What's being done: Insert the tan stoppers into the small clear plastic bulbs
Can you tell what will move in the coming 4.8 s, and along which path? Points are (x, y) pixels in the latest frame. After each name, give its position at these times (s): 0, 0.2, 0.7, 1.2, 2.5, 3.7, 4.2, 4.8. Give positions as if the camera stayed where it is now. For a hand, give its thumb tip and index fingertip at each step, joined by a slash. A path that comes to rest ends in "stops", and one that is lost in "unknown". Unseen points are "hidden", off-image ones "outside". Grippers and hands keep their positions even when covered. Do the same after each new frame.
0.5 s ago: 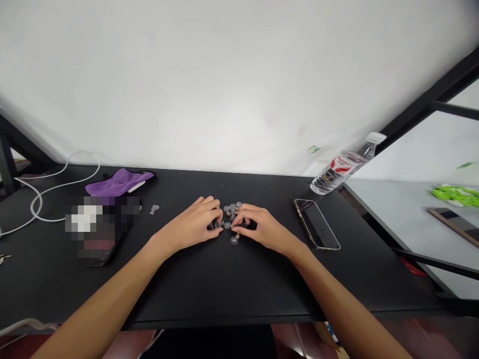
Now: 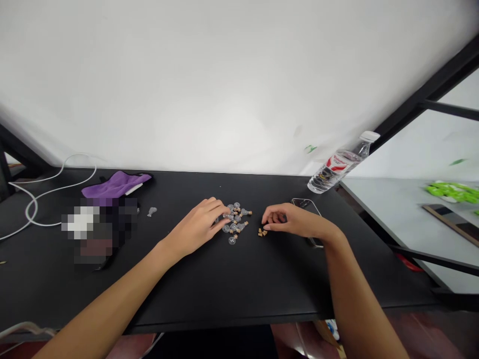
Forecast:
tan stopper: (264, 232) (264, 233) (264, 231) (240, 219) (236, 219) hidden hidden hidden
small clear plastic bulb: hidden hidden hidden hidden hidden (203, 215) (208, 215) (227, 217)
tan stopper: hidden hidden hidden hidden hidden (259, 233) (258, 221) (240, 222)
left hand: (228, 220)/(231, 216) (229, 220)/(233, 213) (229, 218)/(235, 213) (235, 224)/(238, 219) (232, 223)/(236, 224) (214, 220)/(215, 216) (209, 216)/(214, 212) (231, 221)/(228, 216)
right hand: (262, 227)/(264, 226) (263, 234)/(266, 232) (263, 230)/(264, 232) (242, 221)/(240, 220) (238, 218)/(237, 220) (262, 237)/(267, 236) (259, 223)/(261, 223) (241, 225)/(242, 221)

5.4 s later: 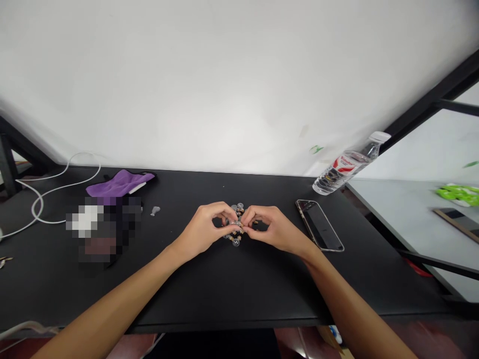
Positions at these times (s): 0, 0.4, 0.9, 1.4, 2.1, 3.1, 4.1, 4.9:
tan stopper: hidden hidden hidden hidden hidden (256, 223) (247, 221) (242, 218)
left hand: (243, 228)/(239, 223) (243, 228)/(239, 221) (244, 227)/(237, 216) (246, 227)/(236, 220) (237, 219)/(233, 216) (224, 223)/(235, 221) (240, 217)/(235, 213) (239, 216)/(234, 210)
right hand: (244, 229)/(246, 229) (245, 228)/(245, 228) (245, 224)/(243, 224) (245, 222)/(241, 220) (243, 219)/(240, 209) (257, 227)/(261, 227) (249, 223)/(251, 221) (245, 220)/(249, 217)

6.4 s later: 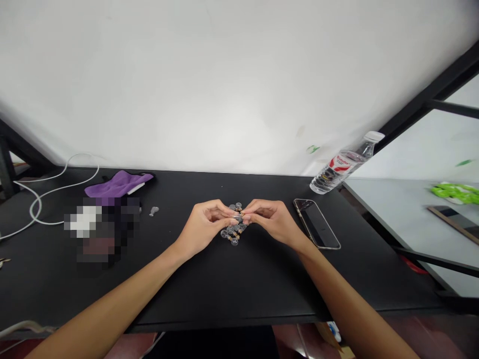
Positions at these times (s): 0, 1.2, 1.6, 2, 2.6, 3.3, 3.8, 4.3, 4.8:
small clear plastic bulb: (238, 217) (247, 212) hidden hidden hidden hidden hidden hidden hidden
tan stopper: (242, 217) (252, 212) hidden hidden hidden hidden hidden hidden hidden
small clear plastic bulb: hidden hidden (210, 223) (213, 224) (228, 211) (235, 218) (238, 220) stops
tan stopper: hidden (254, 221) (253, 219) (253, 214) (251, 211) (246, 216) stops
left hand: (240, 221)/(232, 217) (223, 216)/(222, 216) (216, 228)/(213, 224) (212, 229)/(213, 227) (232, 212)/(228, 209) (241, 219)/(238, 216) stops
right hand: (244, 217)/(243, 216) (253, 210)/(254, 212) (253, 221)/(255, 220) (254, 217)/(255, 218) (254, 214)/(250, 212) (249, 221)/(247, 216) (248, 223)/(246, 220) (246, 219)/(245, 219) (246, 219)/(245, 219)

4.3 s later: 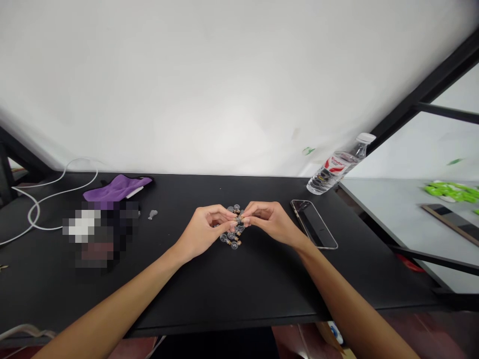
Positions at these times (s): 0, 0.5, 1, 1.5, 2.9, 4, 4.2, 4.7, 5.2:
small clear plastic bulb: hidden hidden hidden hidden (217, 213) (233, 226) stops
tan stopper: hidden hidden hidden hidden (250, 216) (238, 225) (239, 225) (239, 227) (239, 229)
left hand: (239, 223)/(236, 220) (239, 223)/(236, 220) (222, 244)/(214, 230) (215, 244)/(210, 233) (216, 214)/(219, 214) (241, 231)/(235, 223) (241, 233)/(234, 225) (241, 234)/(234, 228) (243, 235)/(233, 230)
right hand: (244, 221)/(243, 221) (243, 221)/(243, 220) (248, 220)/(249, 220) (249, 219)/(252, 220) (251, 216)/(253, 219) (240, 229)/(241, 223) (240, 229)/(241, 225) (240, 229)/(241, 230) (238, 228)/(240, 230)

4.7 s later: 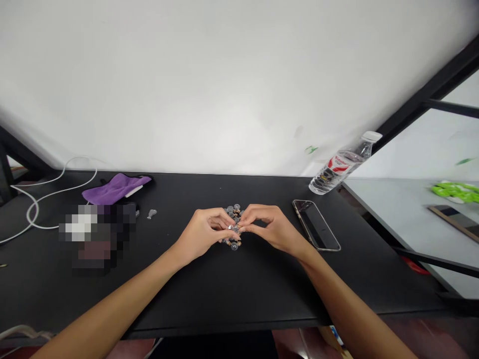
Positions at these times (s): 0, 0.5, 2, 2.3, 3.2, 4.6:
pile of small clear bulbs with tan stoppers: (234, 229) (234, 229) (234, 229) (236, 229) (225, 227) (219, 222)
small clear plastic bulb: (234, 228) (234, 230) (237, 217) hidden hidden hidden
tan stopper: (239, 227) (239, 230) (243, 217) hidden hidden hidden
left hand: (242, 235)/(234, 229) (243, 236)/(233, 230) (233, 218)/(236, 215) (245, 254)/(243, 206) (230, 240)/(233, 211) (231, 222)/(230, 219)
right hand: (240, 229)/(242, 231) (238, 228)/(241, 231) (243, 220)/(244, 219) (240, 219)/(235, 209) (237, 216)/(229, 208) (236, 215)/(238, 216)

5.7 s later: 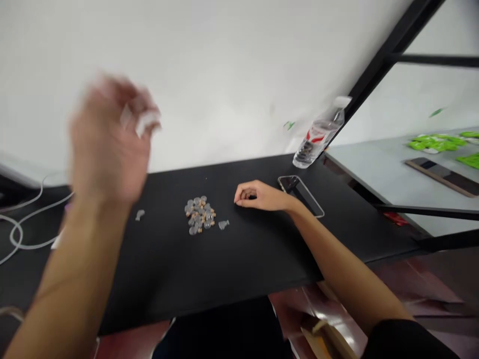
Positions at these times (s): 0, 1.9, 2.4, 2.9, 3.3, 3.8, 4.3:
right hand: (238, 203)/(237, 203) (238, 205)/(238, 202) (238, 205)/(237, 203) (240, 214)/(238, 214) (248, 220)/(248, 219) (250, 224)/(249, 220) (248, 220)/(249, 217)

